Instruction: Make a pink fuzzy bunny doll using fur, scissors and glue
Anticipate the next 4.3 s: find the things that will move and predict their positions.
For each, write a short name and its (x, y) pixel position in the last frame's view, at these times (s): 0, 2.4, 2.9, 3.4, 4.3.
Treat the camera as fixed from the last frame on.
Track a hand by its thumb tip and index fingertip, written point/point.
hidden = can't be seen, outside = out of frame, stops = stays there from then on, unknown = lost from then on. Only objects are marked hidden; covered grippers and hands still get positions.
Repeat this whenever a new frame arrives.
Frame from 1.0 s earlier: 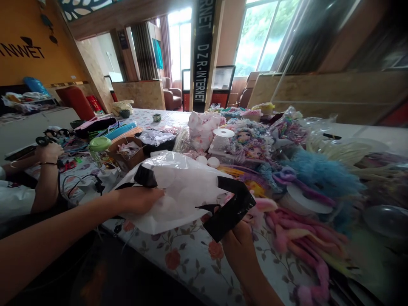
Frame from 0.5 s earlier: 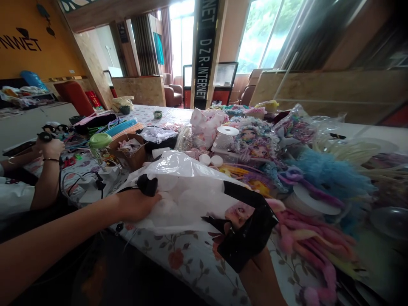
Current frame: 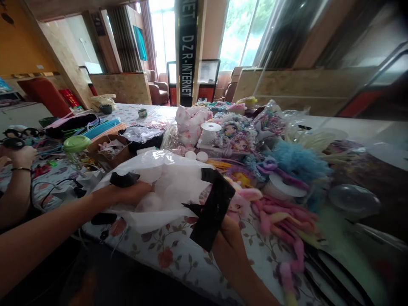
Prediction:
white plastic bag with black handles: (164, 192) (152, 195) (163, 202) (171, 203) (171, 205)
small flat white ribbon spool: hidden hidden (217, 160) (216, 168) (216, 168)
right hand: (202, 212)/(192, 219) (204, 232)/(202, 199) (213, 231)/(201, 208) (212, 227)/(201, 208) (214, 221)/(202, 211)

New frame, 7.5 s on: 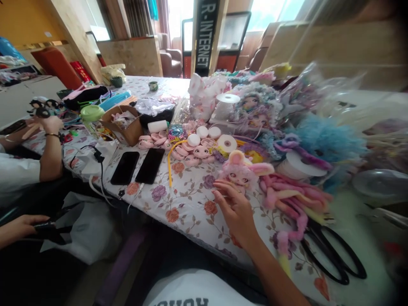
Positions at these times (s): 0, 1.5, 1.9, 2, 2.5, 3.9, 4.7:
small clear bag of colorful bows: hidden (184, 105) (185, 103) (186, 103) (188, 96) (243, 212) (241, 219)

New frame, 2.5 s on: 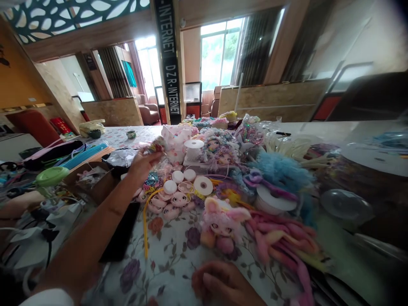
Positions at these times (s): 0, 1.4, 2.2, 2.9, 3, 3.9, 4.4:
small clear bag of colorful bows: (155, 149) (232, 287) (232, 301) outside outside (228, 303) (226, 278)
left hand: (161, 155)/(154, 147) (218, 277)/(210, 275) (215, 272)/(212, 270) (220, 281)/(217, 252) (220, 278)/(217, 263) (213, 272)/(205, 273) (203, 272)/(194, 247)
right hand: (205, 271)/(197, 282) (246, 279)/(241, 273) (244, 277)/(241, 281) (236, 295)/(229, 281) (236, 295)/(228, 286) (240, 287)/(240, 297) (243, 287)/(237, 282)

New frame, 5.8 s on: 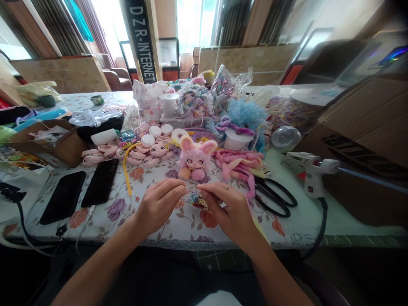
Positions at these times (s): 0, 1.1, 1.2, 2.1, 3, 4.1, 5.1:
small clear bag of colorful bows: (194, 200) (182, 212) (180, 213) (185, 200) (185, 200) (189, 193) (185, 193)
left hand: (182, 193)/(190, 192) (180, 185)/(184, 187) (173, 181)/(178, 183) (171, 175)/(171, 180) (167, 181)/(165, 183) (193, 202)/(193, 191) (183, 187)/(186, 177)
right hand: (203, 192)/(197, 190) (187, 191)/(181, 192) (187, 191)/(182, 194) (184, 194)/(190, 196) (183, 197)/(190, 196) (217, 178)/(210, 180) (205, 177)/(201, 192)

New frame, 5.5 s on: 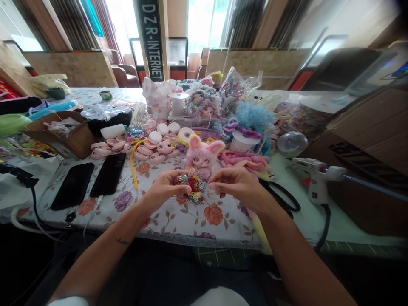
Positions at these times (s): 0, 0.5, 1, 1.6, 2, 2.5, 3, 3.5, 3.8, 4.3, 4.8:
small clear bag of colorful bows: (192, 187) (196, 191) (197, 191) (195, 190) (182, 184) (169, 172) (168, 172) (166, 165) (166, 167) (166, 166) (163, 164)
tiny pink bow: hidden hidden hidden (204, 174) (220, 157) (205, 144) (208, 144) (205, 143) (206, 143) (205, 143) hidden
left hand: (193, 189)/(194, 175) (195, 193)/(196, 182) (195, 192)/(197, 181) (194, 191)/(197, 180) (180, 183)/(182, 173) (164, 170)/(165, 161) (164, 170)/(165, 162) (161, 166)/(160, 158) (162, 166)/(161, 159) (162, 166)/(161, 159) (160, 164)/(156, 157)
right hand: (209, 184)/(209, 185) (205, 181)/(199, 178) (208, 182)/(208, 191) (207, 180)/(207, 182) (223, 156)/(223, 159) (208, 145)/(207, 145) (211, 148)/(212, 150) (208, 145)/(206, 146) (208, 144)/(208, 147) (208, 142)/(207, 145) (228, 145)/(227, 138)

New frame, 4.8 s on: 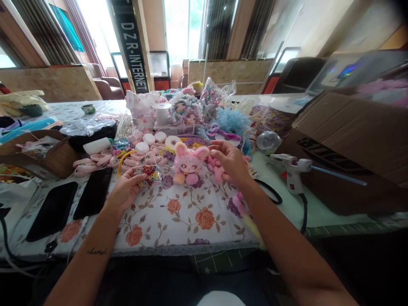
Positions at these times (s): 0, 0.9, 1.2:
small clear bag of colorful bows: (150, 174) (180, 190) (180, 190)
left hand: (147, 174)/(144, 168) (174, 179)/(172, 168) (171, 169)/(170, 169)
right hand: (210, 150)/(210, 143) (183, 172)/(184, 176) (187, 172)/(190, 181)

